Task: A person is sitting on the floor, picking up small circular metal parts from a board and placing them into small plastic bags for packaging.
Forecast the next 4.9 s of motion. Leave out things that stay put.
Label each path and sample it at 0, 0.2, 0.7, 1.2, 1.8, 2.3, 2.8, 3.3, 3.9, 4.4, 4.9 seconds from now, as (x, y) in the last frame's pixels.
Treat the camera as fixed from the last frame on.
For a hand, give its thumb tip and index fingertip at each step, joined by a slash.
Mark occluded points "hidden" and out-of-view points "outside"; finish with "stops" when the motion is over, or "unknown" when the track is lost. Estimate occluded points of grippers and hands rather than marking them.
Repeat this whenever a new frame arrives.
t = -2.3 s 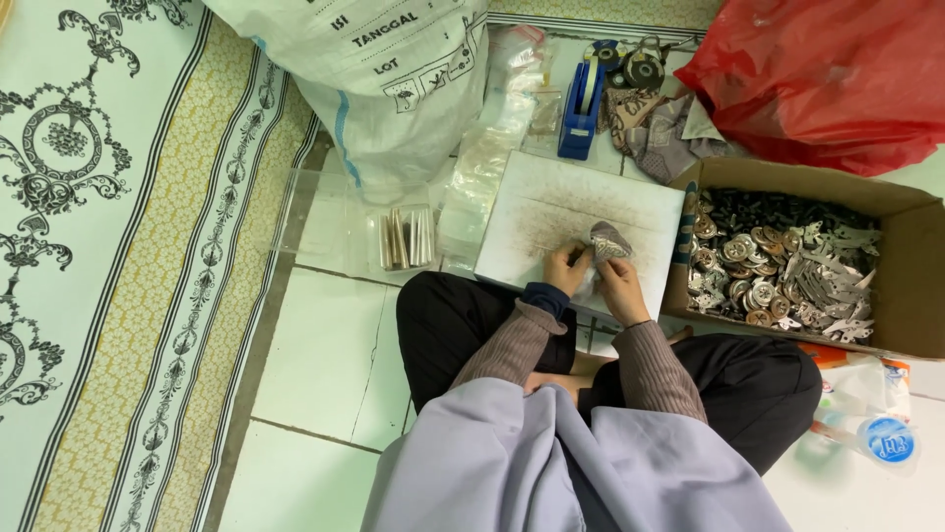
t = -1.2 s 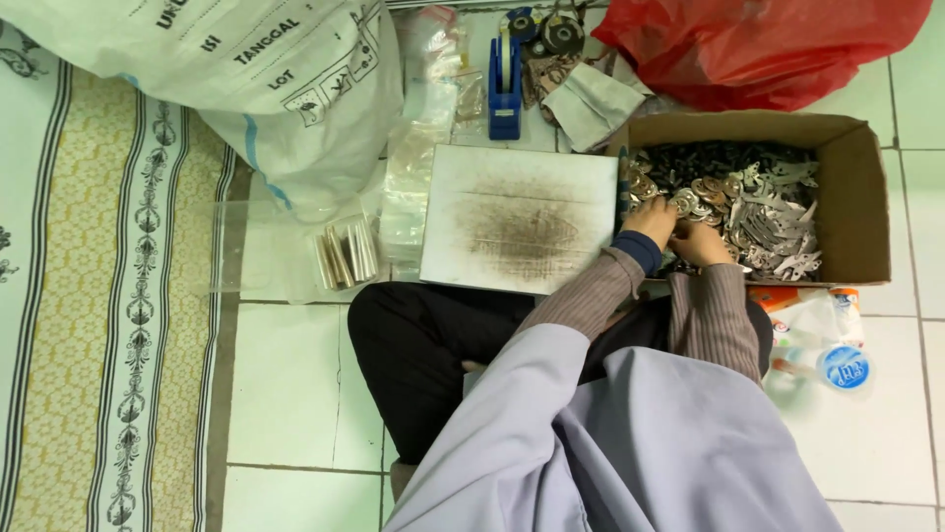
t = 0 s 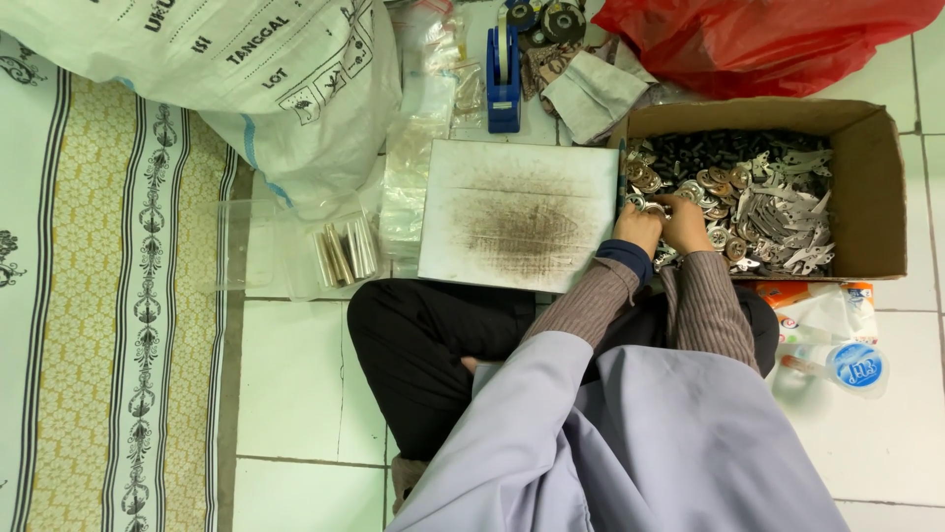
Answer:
round silver metal disc: hidden hidden hidden hidden (665, 222) (664, 219) (654, 209) (638, 213) (536, 243) stops
left hand: (647, 219)/(648, 233) (647, 227)/(648, 235) (649, 245)/(646, 243) (657, 245)/(656, 229) (658, 227)/(665, 215) (657, 222)/(658, 215) (647, 211)/(637, 208) (625, 223)/(629, 212) (518, 253)/(533, 235) (662, 232)/(671, 216) (634, 230)/(623, 229)
right hand: (655, 207)/(654, 196) (657, 187)/(651, 178) (636, 204)/(644, 181) (660, 201)/(661, 197) (670, 233)/(671, 230) (675, 225)/(674, 218) (668, 210)/(666, 204) (643, 222)/(645, 209) (563, 252)/(542, 241) (683, 226)/(687, 217) (638, 222)/(642, 216)

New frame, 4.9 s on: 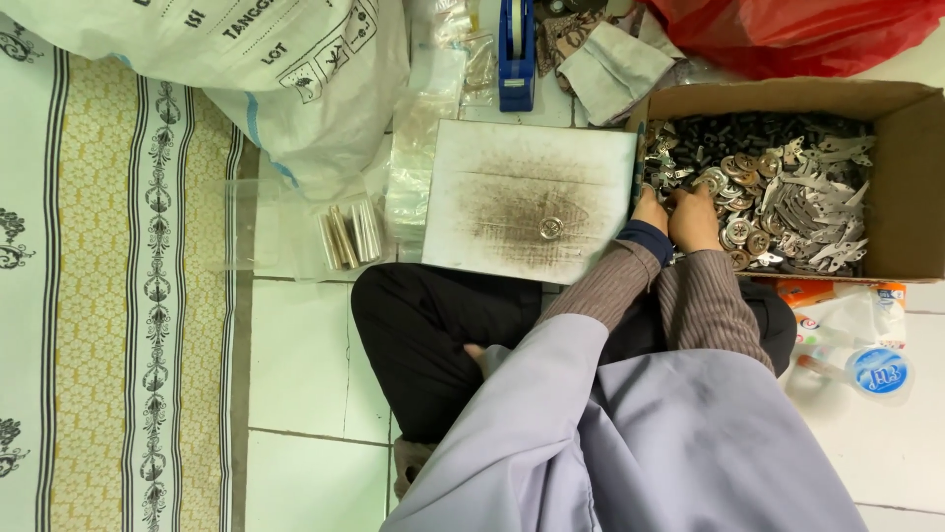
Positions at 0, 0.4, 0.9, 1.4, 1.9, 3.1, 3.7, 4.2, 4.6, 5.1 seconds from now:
round brownish metal disc: hidden hidden hidden (702, 178) (579, 207) hidden hidden hidden hidden hidden
round silver metal disc: hidden hidden hidden hidden hidden hidden (697, 176) (594, 210) (571, 226) (569, 226)
left hand: (662, 216)/(651, 214) (677, 201)/(678, 189) (678, 194)/(684, 186) (680, 186)/(682, 179) (575, 224)/(580, 219) (665, 200)/(665, 177) (678, 186)/(691, 160) (577, 214)/(583, 197) (543, 228)/(533, 214) (547, 236)/(550, 222)
right hand: (666, 208)/(671, 202) (684, 197)/(691, 196) (691, 197)/(695, 189) (712, 183)/(723, 171) (588, 221)/(577, 211) (670, 198)/(678, 184) (697, 182)/(695, 179) (601, 211)/(598, 208) (568, 231)/(565, 227) (564, 242)/(564, 233)

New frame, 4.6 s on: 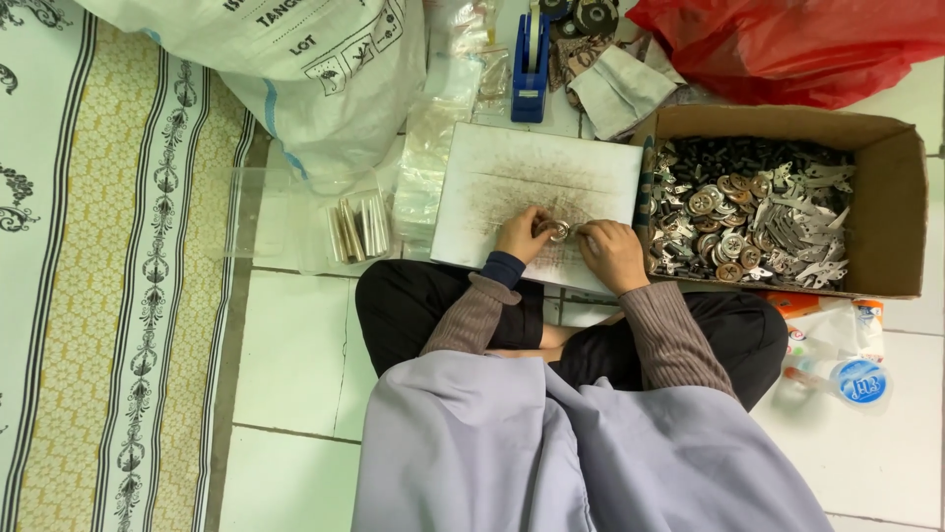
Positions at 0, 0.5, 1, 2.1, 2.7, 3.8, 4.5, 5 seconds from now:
round silver metal disc: hidden hidden hidden (708, 191) (590, 212) hidden (575, 216) (575, 216)
left hand: (554, 231)/(545, 217) (558, 238)/(562, 225) (589, 231)/(592, 209) (686, 198)/(699, 169) (578, 221)/(585, 216) (609, 221)/(612, 193) (669, 231)/(661, 231) (668, 224)/(660, 233)
right hand: (582, 233)/(580, 229) (576, 245)/(576, 236) (620, 223)/(619, 212) (698, 193)/(703, 182) (601, 216)/(597, 217) (691, 193)/(684, 182) (678, 227)/(694, 217) (687, 226)/(693, 220)

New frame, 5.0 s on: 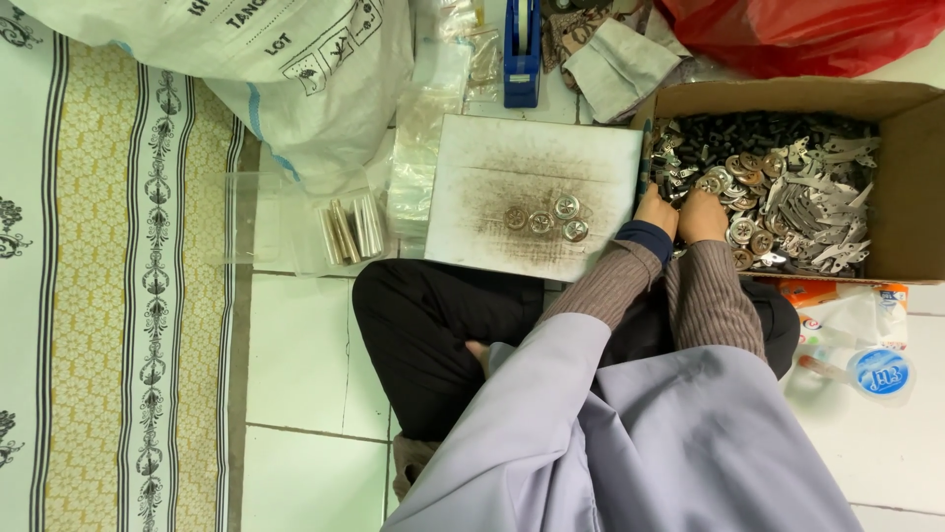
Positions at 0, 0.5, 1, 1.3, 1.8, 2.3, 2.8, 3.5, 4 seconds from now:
round brownish metal disc: hidden (698, 181) (542, 196) (533, 195) (521, 193) stops
left hand: (664, 211)/(656, 220) (684, 191)/(698, 172) (531, 206)/(541, 202) (535, 219)/(533, 200) (531, 219)/(521, 184) (694, 198)/(708, 183) (663, 206)/(663, 204) (671, 182)/(674, 175) (547, 224)/(535, 191)
right hand: (685, 211)/(692, 204) (703, 189)/(699, 182) (559, 226)/(540, 206) (550, 228)/(538, 202) (607, 197)/(600, 167) (679, 216)/(686, 212) (671, 206)/(676, 199) (680, 183)/(683, 176) (592, 212)/(579, 203)

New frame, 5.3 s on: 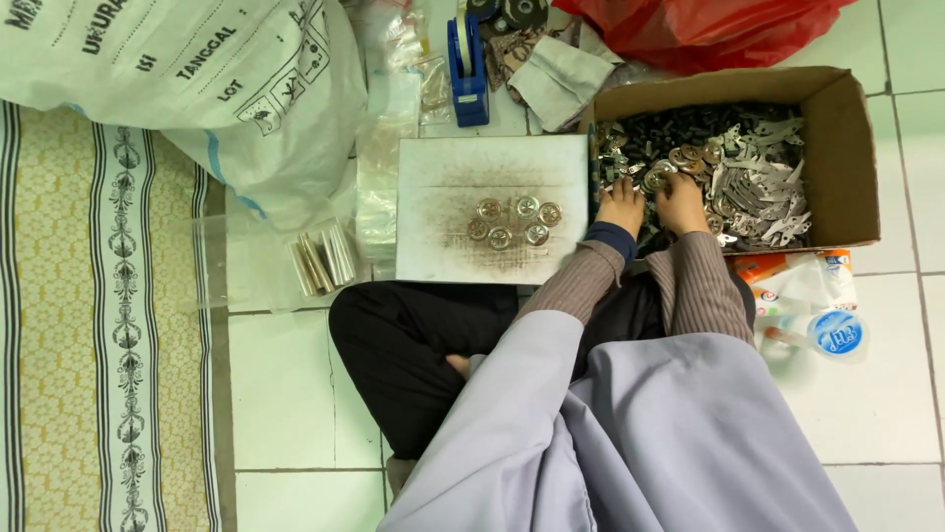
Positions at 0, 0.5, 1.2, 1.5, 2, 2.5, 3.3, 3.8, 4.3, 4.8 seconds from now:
round silver metal disc: hidden hidden (577, 214) (527, 241) (504, 248) stops
left hand: (627, 214)/(634, 193) (633, 203)/(630, 185) (568, 219)/(566, 211) (512, 241)/(512, 235) (487, 247)/(495, 227) (490, 249)/(492, 216) (521, 235)/(515, 196) (645, 205)/(646, 181) (632, 209)/(637, 205) (652, 177)/(654, 169)
right hand: (661, 189)/(661, 176) (649, 200)/(659, 188) (585, 217)/(585, 208) (533, 242)/(529, 236) (519, 248)/(501, 229) (512, 256)/(505, 223) (665, 185)/(682, 157) (651, 198)/(674, 175) (660, 199)/(664, 186) (659, 185)/(658, 180)

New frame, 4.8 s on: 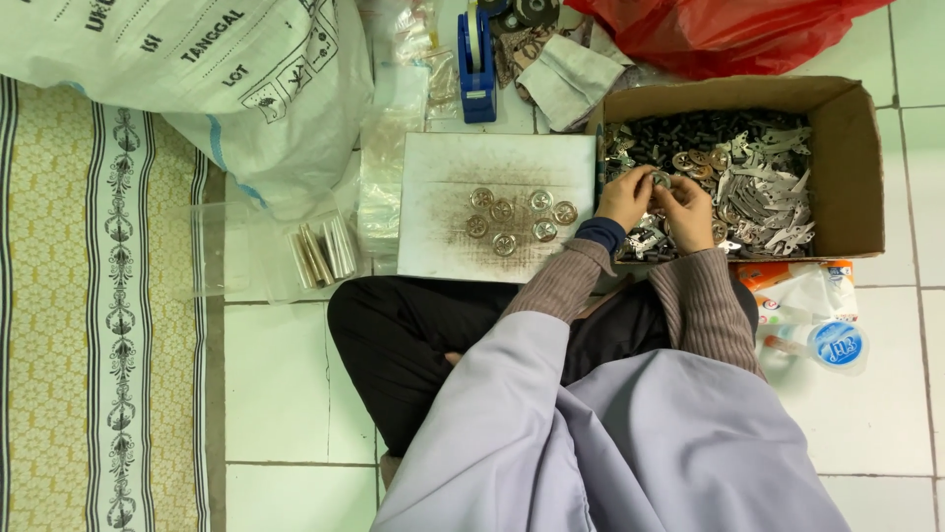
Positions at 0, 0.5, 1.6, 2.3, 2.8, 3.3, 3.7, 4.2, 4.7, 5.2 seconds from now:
round silver metal disc: (660, 180) (531, 255) (519, 260) stops
round silver metal disc: hidden hidden hidden hidden (663, 183) (522, 255) (508, 256) (507, 248) stops
left hand: (650, 178)/(652, 169) (520, 254)/(517, 241) (604, 231)/(606, 207) (630, 196)/(631, 176) (654, 193)/(651, 175) (513, 264)/(507, 246) (512, 273)/(503, 259) (508, 267)/(500, 260) (500, 264)/(497, 260) (641, 225)/(647, 205)
right hand: (656, 185)/(655, 180) (537, 258)/(537, 243) (685, 191)/(687, 184) (644, 198)/(656, 180) (669, 186)/(667, 177) (536, 260)/(530, 260) (520, 264)/(511, 258) (533, 253)/(520, 229) (582, 218)/(574, 205) (699, 175)/(700, 167)

